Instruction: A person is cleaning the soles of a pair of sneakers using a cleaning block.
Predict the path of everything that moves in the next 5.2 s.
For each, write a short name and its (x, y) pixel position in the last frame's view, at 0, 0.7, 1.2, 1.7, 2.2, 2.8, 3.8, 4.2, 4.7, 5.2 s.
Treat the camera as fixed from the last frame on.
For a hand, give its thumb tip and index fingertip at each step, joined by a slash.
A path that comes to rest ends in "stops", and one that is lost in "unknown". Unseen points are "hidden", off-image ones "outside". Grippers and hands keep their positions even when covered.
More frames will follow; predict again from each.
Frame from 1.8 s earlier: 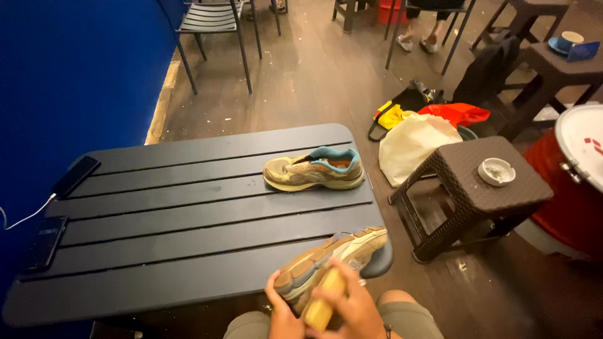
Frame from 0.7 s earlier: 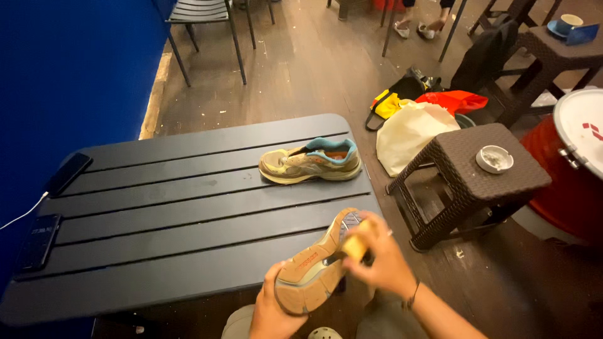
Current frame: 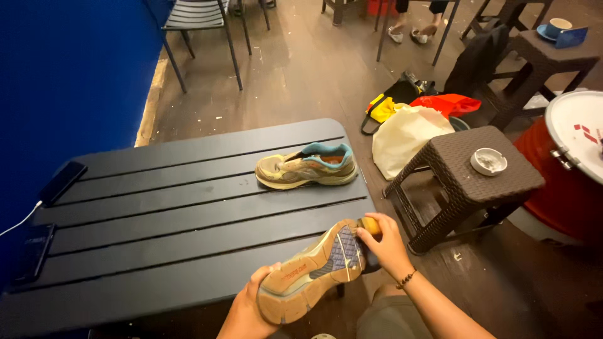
yellow wooden cleaning brush block: (369, 227) (368, 223) (367, 227) (355, 238) (360, 231) (360, 231) (356, 240) (353, 241) (372, 230) (362, 245)
left hand: (285, 315)/(275, 266) (284, 318)/(282, 269) (284, 315)/(281, 268) (293, 328)/(280, 270) (274, 316)/(280, 269) (289, 316)/(281, 267) (291, 318)/(277, 264) (290, 317)/(275, 264) (295, 319)/(279, 266) (287, 312)/(270, 261)
right hand: (360, 231)/(365, 217) (363, 228)/(366, 214) (358, 233)/(361, 217) (342, 249)/(348, 230) (352, 241)/(355, 223) (351, 241)/(354, 222) (346, 250)/(349, 229) (342, 257)/(342, 229) (363, 233)/(368, 218) (352, 258)/(349, 236)

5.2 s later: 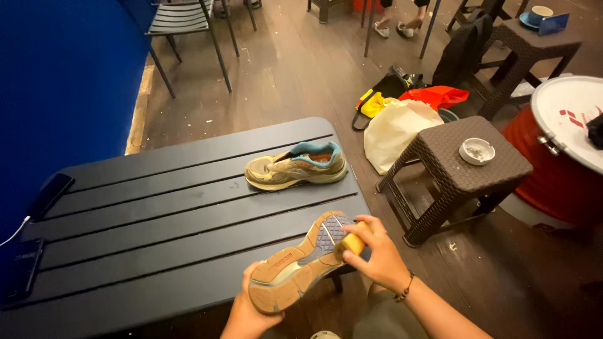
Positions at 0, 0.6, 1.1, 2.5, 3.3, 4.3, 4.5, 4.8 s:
tan sneaker with blue lining: (301, 263) (304, 263) (305, 265) (320, 261) (323, 256) (315, 265) (323, 256) (322, 257)
yellow wooden cleaning brush block: (354, 241) (365, 230) (354, 230) (312, 293) (310, 295) (337, 255) (308, 286) (292, 290)
left hand: (283, 313)/(264, 263) (286, 314)/(265, 263) (287, 315)/(268, 265) (309, 322)/(281, 273) (309, 313)/(283, 271) (311, 320)/(285, 270) (314, 321)/(283, 272) (307, 313)/(286, 273)
right hand: (345, 255)/(341, 233) (356, 237)/(358, 223) (347, 240)/(346, 217) (299, 324)/(293, 289) (295, 325)/(294, 289) (322, 270)/(327, 246) (294, 310)/(293, 280) (278, 315)/(274, 284)

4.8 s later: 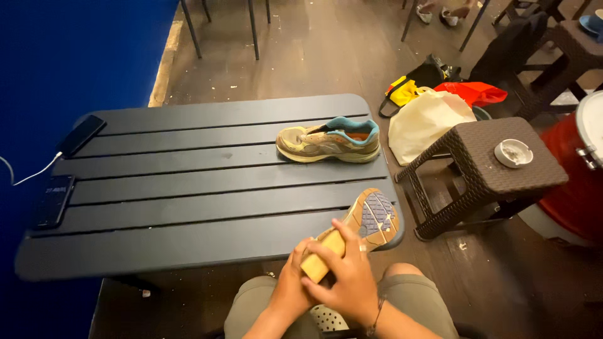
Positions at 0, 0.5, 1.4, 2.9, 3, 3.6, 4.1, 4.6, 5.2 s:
tan sneaker with blue lining: (351, 231) (347, 241) (344, 238) (335, 238) stops
yellow wooden cleaning brush block: (323, 256) (348, 226) (353, 271) (359, 248) (373, 231) (347, 271) (358, 249) (402, 212) (402, 208)
left hand: (329, 281)/(312, 241) (333, 287)/(313, 239) (324, 286)/(310, 235) (330, 277)/(303, 247) stops
right hand: (306, 277)/(307, 247) (332, 238)/(340, 215) (336, 292)/(336, 263) (339, 274)/(347, 243) (352, 249)/(362, 223) (320, 299)/(333, 265) (336, 270)/(345, 241) (384, 220)/(396, 200) (384, 216)/(397, 198)

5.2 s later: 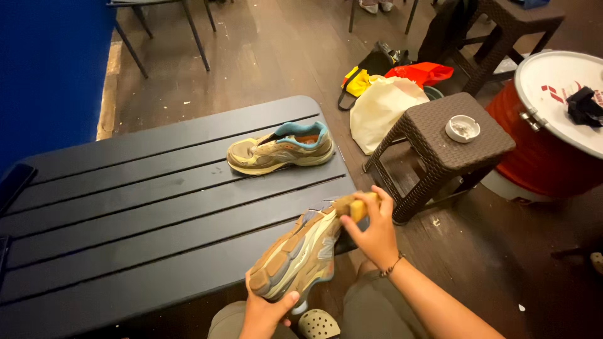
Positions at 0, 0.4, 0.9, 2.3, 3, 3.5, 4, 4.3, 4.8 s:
tan sneaker with blue lining: (300, 252) (297, 255) (293, 243) (296, 252) (289, 253) (294, 250) (279, 234) (290, 247) (301, 259)
yellow wooden cleaning brush block: (359, 207) (351, 217) (300, 262) (358, 203) (301, 238) (357, 193) (375, 200) (348, 228) (323, 245)
left hand: (297, 293)/(267, 268) (296, 291)/(269, 270) (296, 285)/(266, 265) (283, 281)/(272, 263) (290, 283)/(281, 270) (291, 284)/(279, 269) (269, 291)/(247, 252) (241, 288)/(256, 255) (269, 280)/(269, 256)
right hand: (343, 219)/(353, 199) (336, 225)/(349, 207) (282, 286)/(283, 248) (348, 210)/(358, 189) (287, 257)/(287, 229) (347, 199)/(356, 181) (371, 205)/(375, 189) (346, 239)/(347, 213) (314, 265)/(317, 239)

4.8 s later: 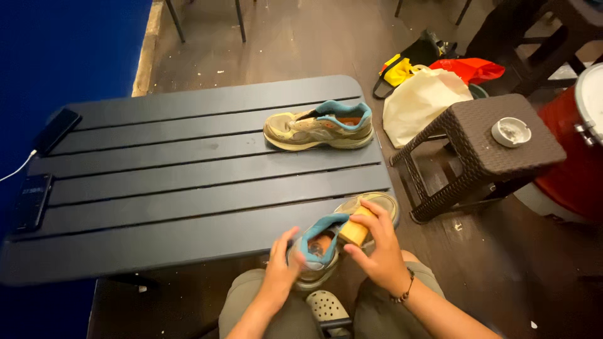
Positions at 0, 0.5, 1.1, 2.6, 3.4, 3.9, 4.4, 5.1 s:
tan sneaker with blue lining: (332, 237) (330, 220) (327, 221) (334, 224) (317, 225) (325, 219) (329, 222) (334, 218)
yellow wooden cleaning brush block: (357, 226) (342, 255) (358, 230) (338, 261) (384, 204) (326, 262) (399, 193) (317, 291)
left hand: (300, 251)/(298, 230) (303, 246)/(301, 242) (298, 243)/(301, 236) (304, 249)/(303, 242) (278, 237)/(284, 237) (291, 239)/(294, 235) (302, 244)/(298, 234) (302, 248)/(298, 233)
right hand: (346, 244)/(352, 220) (325, 288)/(336, 250) (332, 252)/(352, 224) (328, 284)/(326, 262) (367, 217)/(375, 194) (304, 293)/(316, 258) (377, 205)/(391, 185) (303, 324)/(306, 289)

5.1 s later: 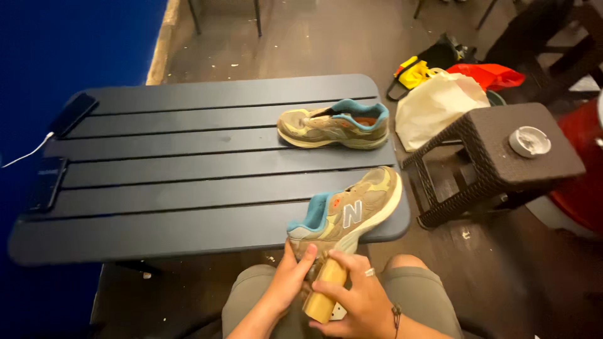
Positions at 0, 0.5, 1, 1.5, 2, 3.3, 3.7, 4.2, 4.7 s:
tan sneaker with blue lining: (346, 217) (341, 222) (339, 216) (336, 218) (338, 222) (334, 228) (332, 222) (326, 217) (335, 216)
yellow wooden cleaning brush block: (325, 288) (412, 194) (330, 275) (366, 229) (395, 200) (385, 212) (375, 215) (358, 230) (340, 251)
left hand: (312, 244)/(308, 230) (309, 243)/(304, 228) (309, 248)/(308, 240) (310, 246)/(303, 231) (313, 249)/(303, 232) (308, 251)/(293, 224) (301, 244)/(294, 227) (290, 238)/(288, 229) (316, 265)/(291, 230)
right hand: (309, 320)/(314, 286) (389, 206)/(409, 183) (313, 305)/(319, 274) (341, 249)/(362, 223) (372, 218)/(392, 193) (365, 229)/(377, 202) (354, 240)/(363, 209) (341, 259)/(350, 227) (321, 286)/(332, 247)

